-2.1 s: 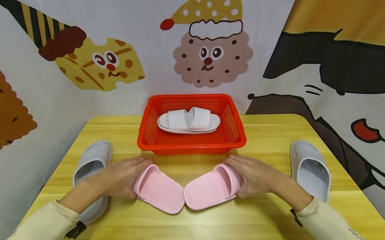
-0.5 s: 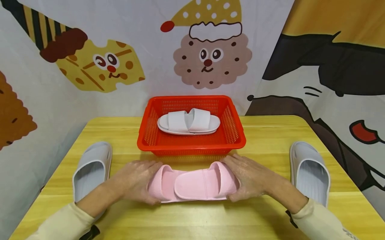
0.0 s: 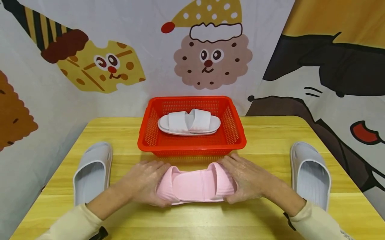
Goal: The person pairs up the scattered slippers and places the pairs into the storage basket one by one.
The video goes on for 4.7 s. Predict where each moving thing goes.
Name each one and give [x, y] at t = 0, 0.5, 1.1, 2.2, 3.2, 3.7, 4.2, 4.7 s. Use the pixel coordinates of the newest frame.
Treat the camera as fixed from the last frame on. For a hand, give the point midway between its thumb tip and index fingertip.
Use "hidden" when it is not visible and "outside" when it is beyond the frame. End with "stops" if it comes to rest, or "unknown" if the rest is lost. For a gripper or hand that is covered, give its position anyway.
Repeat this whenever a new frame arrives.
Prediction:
pink slipper: [179, 187] [182, 186] [185, 185] [188, 188] stops
left hand: [170, 184] [174, 185] [178, 184] [184, 187] [187, 186] stops
right hand: [221, 183] [217, 183] [216, 182] [208, 182] [203, 183] stops

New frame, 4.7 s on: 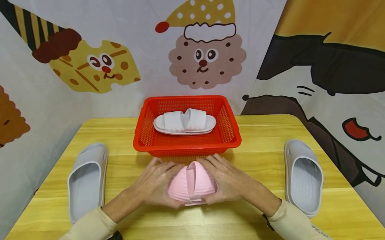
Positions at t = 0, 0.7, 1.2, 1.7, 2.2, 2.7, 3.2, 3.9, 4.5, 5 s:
pink slipper: [186, 187] [184, 187] [184, 189] [182, 189] [181, 189] [180, 188] [179, 187] [179, 177] [177, 160] [178, 151]
pink slipper: [197, 182] [197, 181] [198, 183] [197, 183] [196, 182] [195, 182] [194, 180] [195, 171] [192, 155] [194, 145]
left hand: [184, 185] [183, 185] [182, 187] [181, 187] [180, 187] [178, 186] [177, 185] [176, 174] [174, 159] [177, 149]
right hand: [200, 181] [201, 179] [209, 157] [221, 139] [231, 133] [231, 134] unknown

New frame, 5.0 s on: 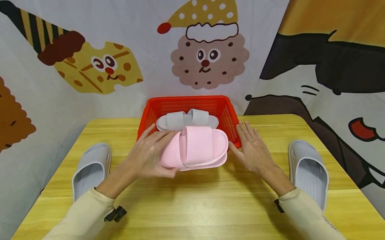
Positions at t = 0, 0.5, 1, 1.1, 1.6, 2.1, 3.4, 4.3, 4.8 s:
pink slipper: [180, 151] [178, 142] [178, 132] [178, 130] [177, 124] [181, 127] [182, 136] stops
pink slipper: [196, 146] [193, 137] [191, 126] [191, 124] [191, 118] [194, 122] [196, 133] stops
left hand: [178, 150] [177, 141] [177, 131] [177, 130] [177, 123] [181, 125] [184, 134] [185, 133] [182, 133]

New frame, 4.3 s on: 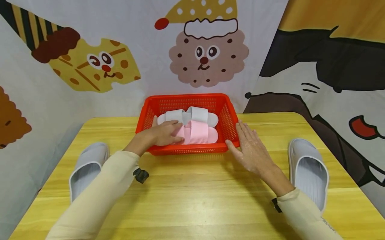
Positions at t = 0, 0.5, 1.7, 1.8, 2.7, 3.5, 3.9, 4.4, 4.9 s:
gray slipper: [87, 177] [87, 177] [87, 177] [87, 177] [87, 177] [89, 186] [94, 186] [97, 185] [102, 184]
gray slipper: [309, 175] [309, 175] [309, 175] [309, 175] [309, 175] [304, 180] [293, 178] [290, 176] [286, 177]
left hand: [184, 132] [181, 132] [166, 147] [164, 147] [119, 144] [106, 154] [108, 156] [89, 158] [97, 174]

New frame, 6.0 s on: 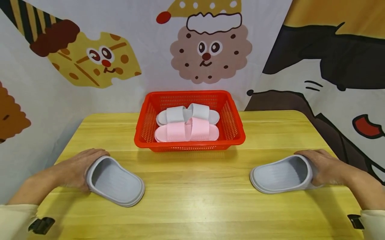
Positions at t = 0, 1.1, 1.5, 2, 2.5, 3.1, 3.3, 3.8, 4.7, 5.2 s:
gray slipper: [112, 180] [122, 174] [127, 175] [132, 175] [140, 176] [147, 179] [151, 180] [165, 179] [178, 180] [180, 180]
gray slipper: [285, 173] [276, 174] [271, 174] [265, 174] [261, 174] [256, 175] [253, 176] [247, 177] [235, 179] [229, 180]
left hand: [101, 174] [108, 172] [113, 173] [118, 174] [126, 175] [132, 178] [136, 179] [151, 177] [165, 175] [170, 176]
right hand: [304, 170] [294, 172] [288, 172] [282, 172] [277, 173] [272, 172] [269, 173] [262, 174] [252, 176] [246, 178]

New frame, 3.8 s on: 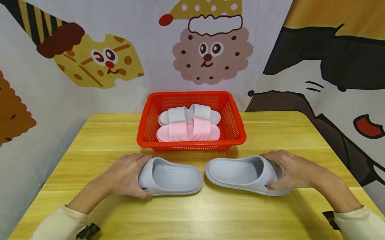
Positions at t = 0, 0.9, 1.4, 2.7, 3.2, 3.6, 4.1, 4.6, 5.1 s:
gray slipper: [167, 178] [179, 178] [182, 179] [182, 184] [183, 184] [183, 184] [183, 184] [182, 184] [179, 181]
gray slipper: [248, 175] [236, 178] [229, 179] [222, 181] [216, 181] [210, 181] [203, 181] [203, 179] [202, 177]
left hand: [153, 175] [167, 174] [172, 175] [180, 180] stops
right hand: [263, 173] [253, 176] [247, 177] [234, 179] [228, 177] [220, 176] [212, 175] [214, 175] [218, 170]

